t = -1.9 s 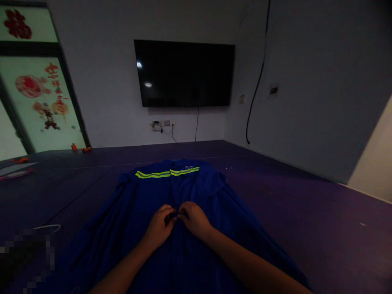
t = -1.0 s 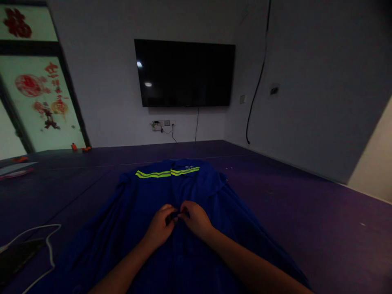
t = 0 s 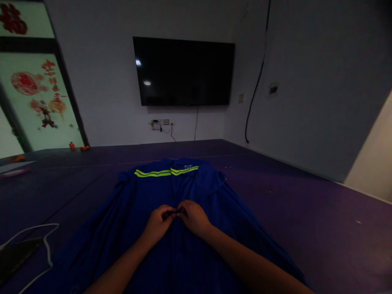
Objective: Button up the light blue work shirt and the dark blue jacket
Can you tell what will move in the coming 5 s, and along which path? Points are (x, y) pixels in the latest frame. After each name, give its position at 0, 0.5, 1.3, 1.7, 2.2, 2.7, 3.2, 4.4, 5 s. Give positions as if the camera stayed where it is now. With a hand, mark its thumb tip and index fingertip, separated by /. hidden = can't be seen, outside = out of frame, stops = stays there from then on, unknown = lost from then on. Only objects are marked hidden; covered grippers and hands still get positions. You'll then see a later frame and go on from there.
left hand: (175, 215)/(179, 212) (174, 211)/(176, 209) (174, 213)/(175, 219) (174, 215)/(175, 221) (176, 216)/(175, 221) (175, 219)/(174, 222) (177, 218)/(175, 219) (177, 220)/(178, 224) (184, 226)/(175, 235)
right hand: (179, 215)/(177, 212) (179, 215)/(178, 212) (179, 215)/(178, 212) (180, 214)/(178, 212) (180, 214)/(178, 212) (179, 214)/(178, 211) (180, 214)/(178, 212) (181, 213)/(178, 212) (186, 208)/(182, 206)

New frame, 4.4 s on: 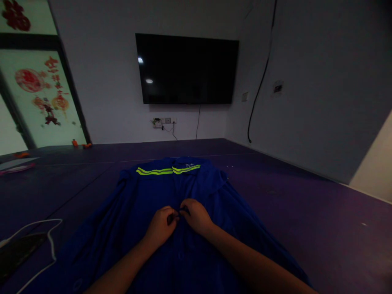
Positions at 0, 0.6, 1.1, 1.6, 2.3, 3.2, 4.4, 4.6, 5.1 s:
left hand: (178, 219)/(179, 222) (185, 224)/(176, 233) (185, 270)/(173, 272) (179, 262)/(175, 263) (183, 258)/(174, 258) (187, 263)/(176, 261) (182, 263)/(171, 273) (181, 265)/(169, 274) (180, 271)/(169, 282)
right hand: (182, 212)/(180, 210) (187, 206)/(183, 205) (178, 241)/(187, 249) (184, 266)/(185, 259) (186, 258)/(188, 259) (189, 252)/(182, 243) (190, 257)/(185, 252) (189, 256)/(185, 253) (188, 253)/(186, 250)

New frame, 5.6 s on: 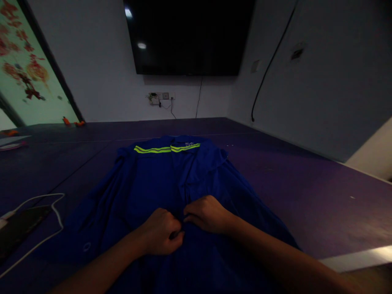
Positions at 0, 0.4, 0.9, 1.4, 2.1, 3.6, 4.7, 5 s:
left hand: (181, 235)/(171, 242) (181, 234)/(170, 240) (174, 221)/(175, 228) (175, 219)/(177, 226) (175, 220)/(176, 226) (176, 220)/(174, 224) (180, 218)/(176, 223) (181, 219)/(175, 222)

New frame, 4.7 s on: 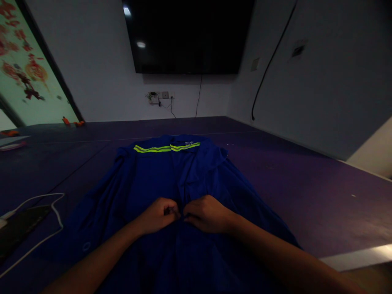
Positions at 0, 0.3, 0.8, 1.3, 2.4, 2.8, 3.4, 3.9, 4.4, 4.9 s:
left hand: (180, 217)/(176, 221) (181, 217)/(176, 221) (183, 218)/(174, 219) (190, 255)/(180, 246) (186, 238)/(180, 235) (185, 233)/(180, 237) (187, 233)/(178, 236) (188, 233)/(181, 235) (186, 231)/(179, 235) (194, 247)/(175, 238)
right hand: (188, 221)/(186, 219) (189, 221)/(185, 219) (194, 206)/(192, 205) (199, 194)/(191, 189) (191, 244)/(191, 238) (188, 243)/(193, 238) (191, 238)/(197, 245) (189, 245)/(192, 243) (186, 238)/(192, 240) (188, 232)/(192, 240)

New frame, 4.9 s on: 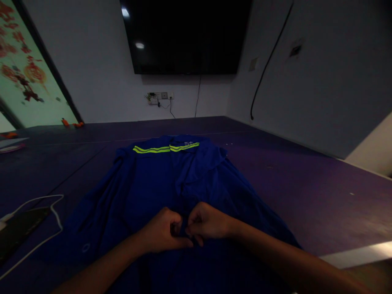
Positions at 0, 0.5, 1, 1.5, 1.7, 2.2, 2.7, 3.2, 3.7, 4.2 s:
left hand: (193, 248)/(175, 238) (190, 244)/(174, 240) (189, 247)/(175, 243) (185, 242)/(174, 243) (182, 241)/(175, 244) (181, 238)/(174, 241) (178, 237)/(175, 238) outside/(182, 278) (183, 244)/(181, 253) (171, 185)/(174, 179)
right hand: (187, 233)/(191, 240) (191, 246)/(183, 225) (189, 248)/(184, 230) (189, 245)/(185, 230) (190, 244)/(186, 231) (191, 239)/(186, 232) (190, 240)/(186, 234) (212, 249)/(209, 257) (201, 223)/(193, 240) (188, 185)/(180, 183)

